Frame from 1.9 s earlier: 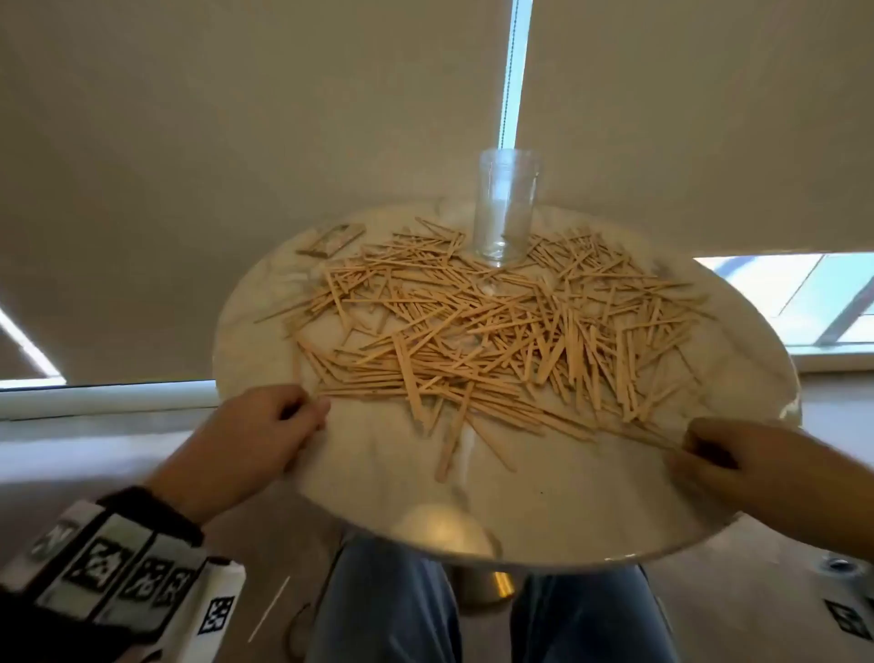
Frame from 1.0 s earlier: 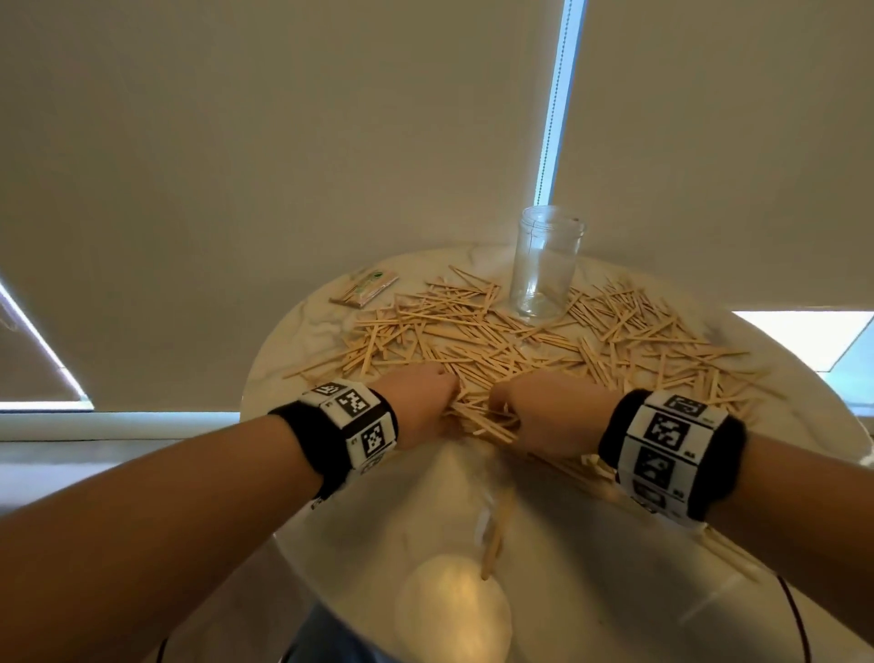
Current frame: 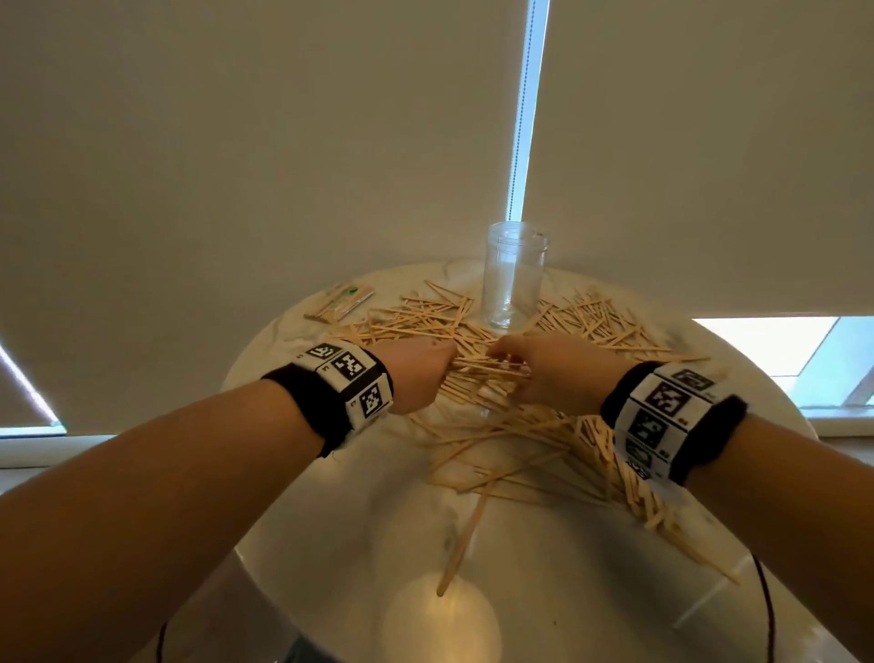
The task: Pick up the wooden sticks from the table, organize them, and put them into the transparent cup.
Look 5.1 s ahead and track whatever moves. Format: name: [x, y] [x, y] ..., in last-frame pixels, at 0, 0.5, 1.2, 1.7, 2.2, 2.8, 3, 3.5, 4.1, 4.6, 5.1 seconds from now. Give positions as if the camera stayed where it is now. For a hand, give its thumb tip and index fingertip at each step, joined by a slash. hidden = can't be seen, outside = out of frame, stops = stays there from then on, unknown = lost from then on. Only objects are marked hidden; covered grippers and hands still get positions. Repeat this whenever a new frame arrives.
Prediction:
bundle of wooden sticks: [481, 366] [467, 341] [458, 276] [462, 284] [474, 272] [475, 292] [496, 287] [472, 290] [443, 280] [415, 262] [375, 268]
left hand: [435, 369]/[438, 374] [427, 357]/[425, 365] [513, 277]/[484, 295] [480, 300]/[486, 308] [494, 286]/[504, 279] [500, 289]/[497, 317] [520, 299]/[506, 334] [495, 292]/[492, 323] [462, 278]/[476, 294] [423, 239]/[435, 252] [391, 250]/[404, 277]
right hand: [504, 394]/[485, 350] [553, 334]/[543, 336] [521, 297]/[522, 303] [523, 289]/[552, 230] [493, 308]/[497, 310] [528, 275]/[535, 226] [531, 265]/[524, 234] [489, 290]/[472, 303] [469, 309]/[476, 328] [483, 355]/[475, 371] [503, 309]/[500, 340]

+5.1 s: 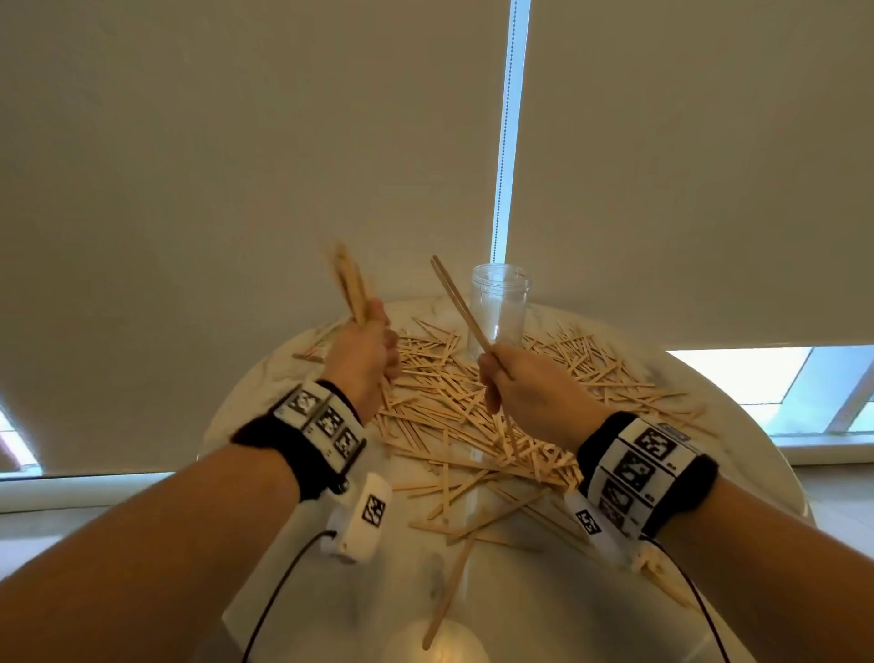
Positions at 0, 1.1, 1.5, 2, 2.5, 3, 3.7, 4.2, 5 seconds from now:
bundle of wooden sticks: [361, 314] [447, 337] [451, 340] [486, 369] [487, 380] [471, 402] [476, 368] [484, 377] [492, 371]
left hand: [376, 297]/[389, 322] [465, 341]/[480, 341] [467, 336]/[473, 367] [506, 381]/[496, 393] [508, 391]/[503, 403] [487, 433]/[482, 393] [457, 320]/[478, 336] [474, 328]/[475, 386] [484, 331]/[462, 376]
right hand: [483, 354]/[482, 384] [476, 313]/[458, 338] [453, 389]/[461, 408] [491, 312]/[481, 342] [498, 318]/[484, 331] [472, 439]/[481, 434] [489, 385]/[498, 385] [485, 385]/[496, 393] [500, 382]/[514, 380]

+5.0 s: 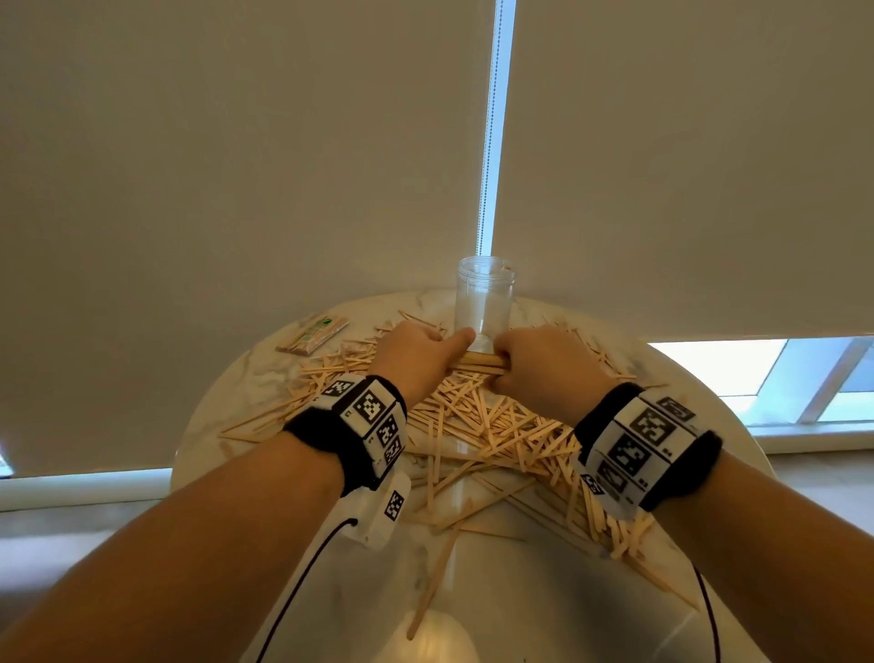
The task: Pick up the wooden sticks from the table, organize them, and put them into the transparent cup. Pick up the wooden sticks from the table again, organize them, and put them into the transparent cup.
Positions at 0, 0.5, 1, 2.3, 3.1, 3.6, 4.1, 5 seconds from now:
bundle of wooden sticks: [478, 362] [510, 288] [486, 276] [487, 320] stops
bundle of wooden sticks: hidden hidden hidden hidden [540, 459] [534, 442] [507, 428] [419, 359]
left hand: [470, 322]/[447, 368] [447, 261]/[463, 297] [501, 284]/[481, 278] [490, 497]/[439, 453] [443, 478]/[432, 471] [436, 415]/[396, 435] [424, 388]/[427, 412] [430, 362]/[435, 378]
right hand: [485, 374]/[500, 372] [497, 291]/[540, 324] [485, 268]/[498, 258] [501, 419]/[542, 435] [532, 437]/[537, 439] [530, 430]/[529, 432] [502, 423]/[505, 426] [468, 355]/[468, 352]

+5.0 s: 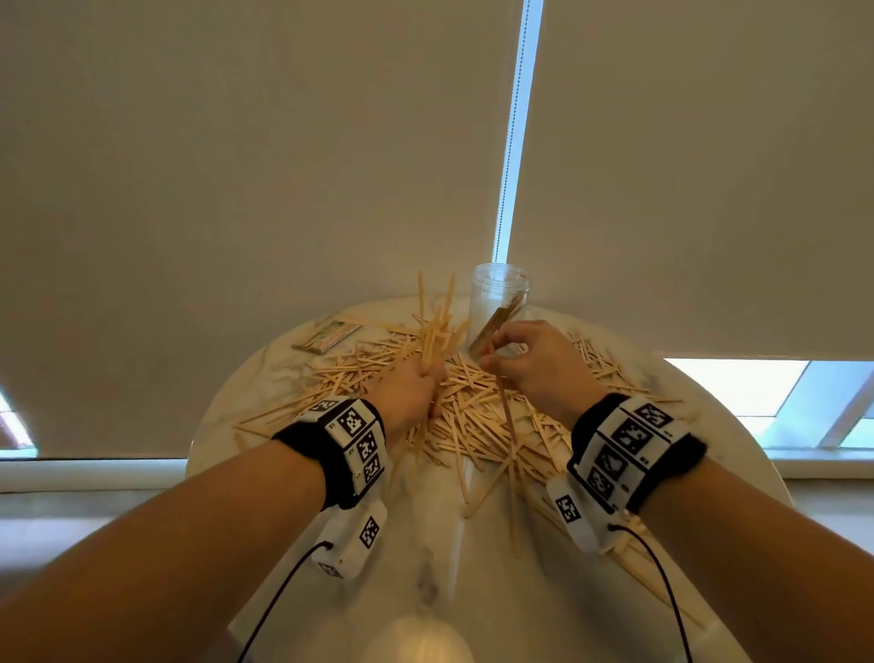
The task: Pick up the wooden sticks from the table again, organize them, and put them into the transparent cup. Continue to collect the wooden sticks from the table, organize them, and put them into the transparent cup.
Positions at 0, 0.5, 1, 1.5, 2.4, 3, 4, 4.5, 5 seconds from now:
bundle of wooden sticks: [432, 362] [462, 362] [473, 363] [480, 373] [428, 324] [456, 353] [539, 252] [501, 295] [498, 323]
left hand: [442, 365]/[446, 382] [486, 358]/[494, 359] [495, 365]/[490, 386] [504, 370]/[496, 392] [437, 301]/[449, 310] [426, 286]/[455, 307] [470, 294]/[450, 281] [509, 303]/[474, 265] [509, 305]/[487, 284]
right hand: [480, 360]/[480, 357] [471, 336]/[484, 338] [491, 296]/[502, 240] [511, 292]/[492, 293] [428, 391]/[429, 383] [459, 379]/[472, 395] [541, 237]/[552, 260] [494, 287]/[498, 282] [494, 264]/[495, 268]

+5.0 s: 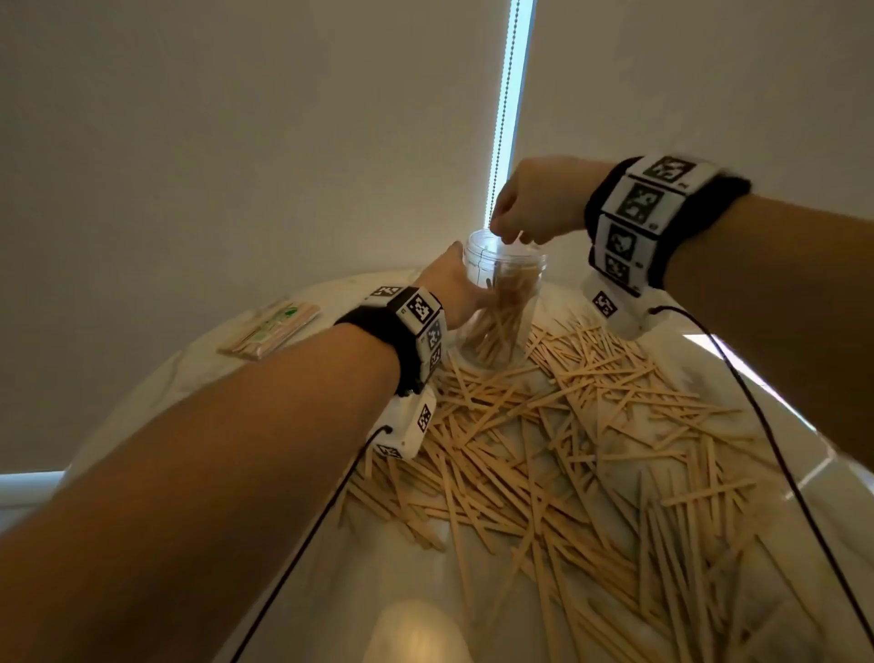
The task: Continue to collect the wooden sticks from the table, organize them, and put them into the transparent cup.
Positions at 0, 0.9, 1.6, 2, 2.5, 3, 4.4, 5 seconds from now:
bundle of wooden sticks: hidden [376, 455] [405, 447] [431, 432] [464, 401] [443, 374] [438, 370] [440, 398]
left hand: [520, 290]/[486, 259] [288, 472]/[224, 443] [367, 464]/[332, 463] [389, 452]/[367, 453] [362, 426]/[359, 454] [429, 304]/[395, 369] [494, 339]/[468, 390] [489, 391]/[461, 428]
right hand: [499, 230]/[499, 237] [476, 516]/[492, 476] [477, 495]/[500, 484] [502, 463]/[509, 459] [509, 422]/[525, 438] [455, 399]/[462, 422] [446, 254]/[433, 213] [414, 300]/[405, 289]

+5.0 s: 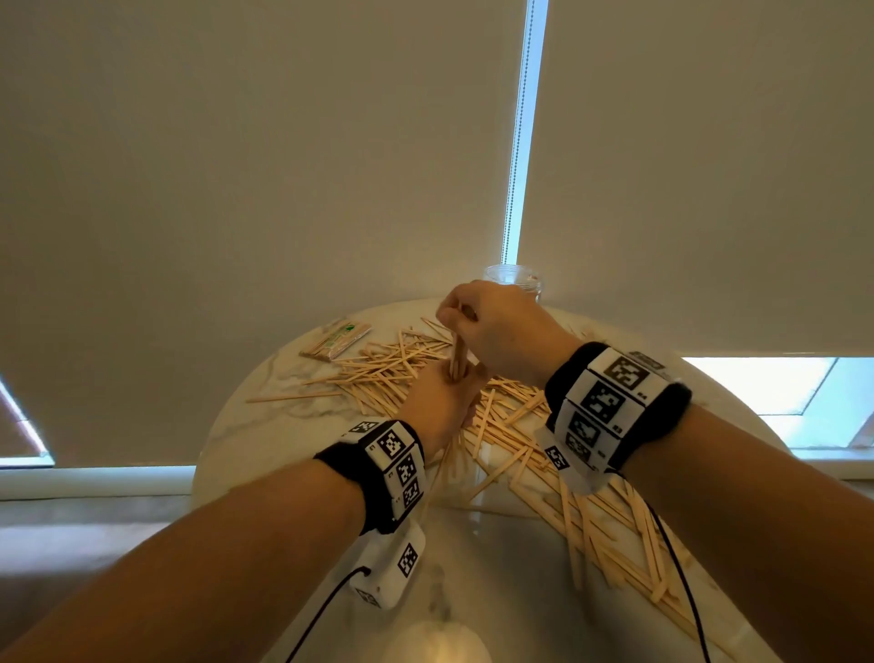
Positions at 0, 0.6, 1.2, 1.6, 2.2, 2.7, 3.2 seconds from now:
bundle of wooden sticks: [457, 366] [410, 321] [442, 338] [439, 337] [458, 383] [428, 322] [440, 309]
left hand: [490, 366]/[471, 387] [417, 276]/[423, 321] [478, 322]/[474, 353] [456, 323]/[466, 350] [497, 349]/[492, 375] [437, 295]/[449, 313] [454, 299]/[467, 310]
right hand: [442, 304]/[437, 300] [446, 409]/[449, 427] [452, 360]/[451, 379] [443, 291]/[480, 246] [451, 287]/[448, 283] [438, 389]/[447, 392] [446, 373]/[445, 383]

